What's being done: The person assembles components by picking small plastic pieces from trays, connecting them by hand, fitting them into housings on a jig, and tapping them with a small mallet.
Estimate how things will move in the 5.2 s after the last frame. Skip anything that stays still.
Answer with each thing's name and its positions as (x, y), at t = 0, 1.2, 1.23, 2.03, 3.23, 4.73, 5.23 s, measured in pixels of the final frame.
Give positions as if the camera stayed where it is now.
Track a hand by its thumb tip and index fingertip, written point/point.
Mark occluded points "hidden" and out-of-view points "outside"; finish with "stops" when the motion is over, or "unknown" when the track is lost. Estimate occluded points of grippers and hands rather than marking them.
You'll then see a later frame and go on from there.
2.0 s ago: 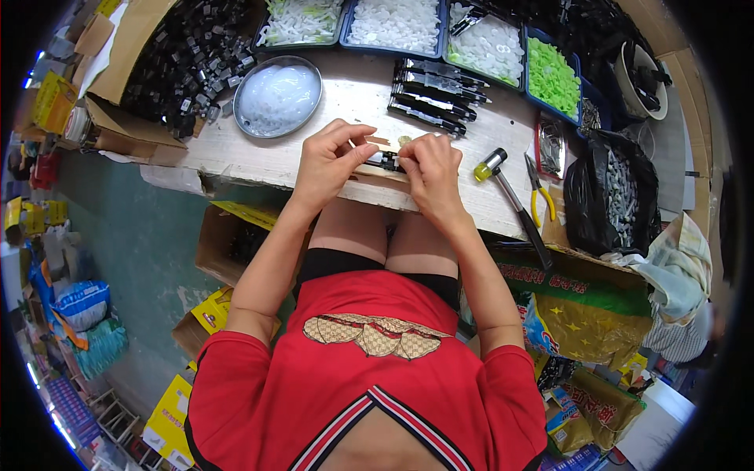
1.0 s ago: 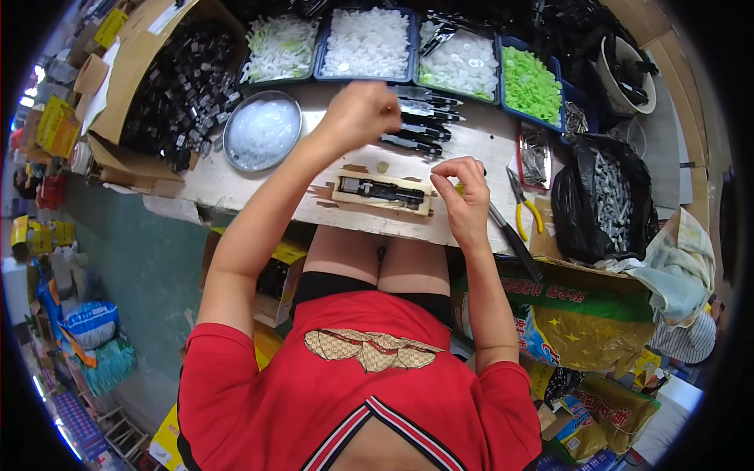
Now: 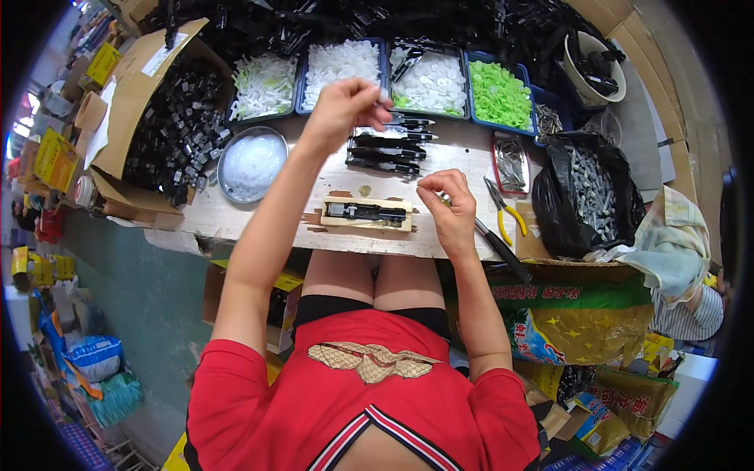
small white plastic wheel: (384, 95) (354, 223) (354, 223) (355, 209) hidden hidden hidden
left hand: (379, 92)/(381, 97) (346, 223)/(348, 216) (346, 224)/(348, 217) (353, 220)/(356, 199) (480, 100)/(480, 99) (383, 228)/(388, 213) (387, 229)/(390, 214)
right hand: (420, 191)/(423, 187) (370, 218)/(355, 211) (370, 217)/(355, 211) (371, 214)/(370, 212) (502, 183)/(501, 179) (392, 211)/(391, 207) (390, 217)/(388, 212)

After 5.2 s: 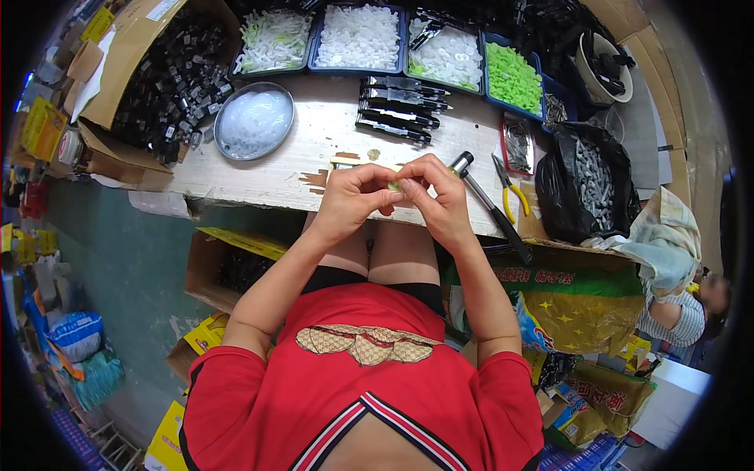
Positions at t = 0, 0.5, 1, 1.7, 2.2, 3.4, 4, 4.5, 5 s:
small green plastic piece: (395, 186) (394, 193) (387, 183) hidden hidden hidden (375, 175) stops
slim white plastic lever: hidden hidden hidden hidden hidden hidden hidden (281, 36) (238, 105)
left hand: (399, 195)/(402, 180) (387, 199)/(389, 190) (380, 189)/(379, 182) (368, 184)/(367, 177) (369, 184)/(369, 176) (374, 185)/(377, 176) (283, 59)/(287, 48) (280, 44)/(278, 41) (239, 112)/(238, 107)
right hand: (404, 182)/(402, 178) (400, 188)/(395, 186) (396, 192)/(396, 185) (384, 182)/(386, 178) (382, 183)/(385, 176) (601, 183)/(604, 178) (583, 186)/(584, 180) (580, 179)/(582, 176) (599, 182)/(602, 179)

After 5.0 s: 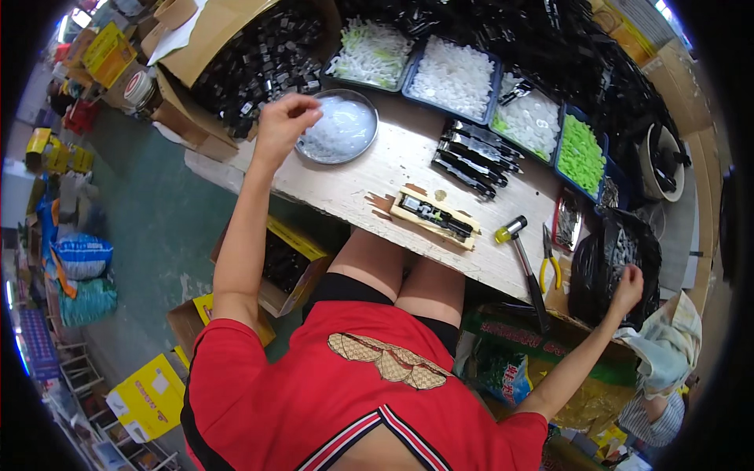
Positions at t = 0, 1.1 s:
slim white plastic lever: (319, 107) (420, 175)
left hand: (318, 115)/(318, 109) (404, 174)/(412, 166)
right hand: (628, 268)/(631, 265) (479, 204)/(468, 199)

